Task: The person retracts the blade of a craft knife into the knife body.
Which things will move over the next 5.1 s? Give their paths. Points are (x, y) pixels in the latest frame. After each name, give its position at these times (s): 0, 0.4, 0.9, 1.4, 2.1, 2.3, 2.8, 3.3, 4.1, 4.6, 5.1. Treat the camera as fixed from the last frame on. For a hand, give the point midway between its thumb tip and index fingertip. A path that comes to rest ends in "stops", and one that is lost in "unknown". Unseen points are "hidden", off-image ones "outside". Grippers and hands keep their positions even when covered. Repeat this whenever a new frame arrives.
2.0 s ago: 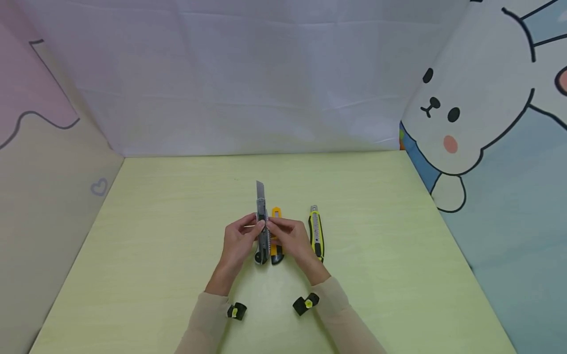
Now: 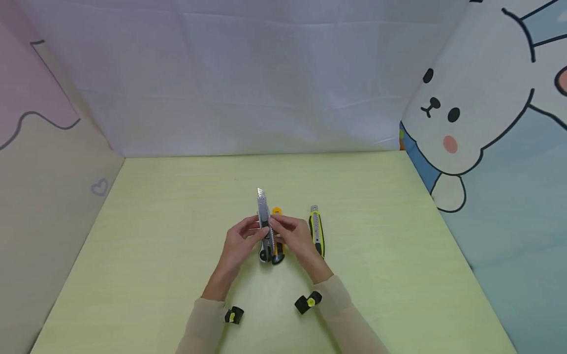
silver and black craft knife: (266, 229) (264, 228) (265, 229) (264, 229) (264, 229) (264, 229) (266, 229) (265, 229) (264, 229) (256, 228) (248, 229)
left hand: (263, 222) (263, 223) (264, 224) (263, 225) (265, 229) (265, 229) (266, 231) (266, 233) (264, 232) (253, 225) (244, 226)
right hand: (268, 219) (268, 219) (267, 220) (267, 220) (268, 220) (267, 220) (268, 219) (268, 219) (266, 220) (260, 221) (249, 227)

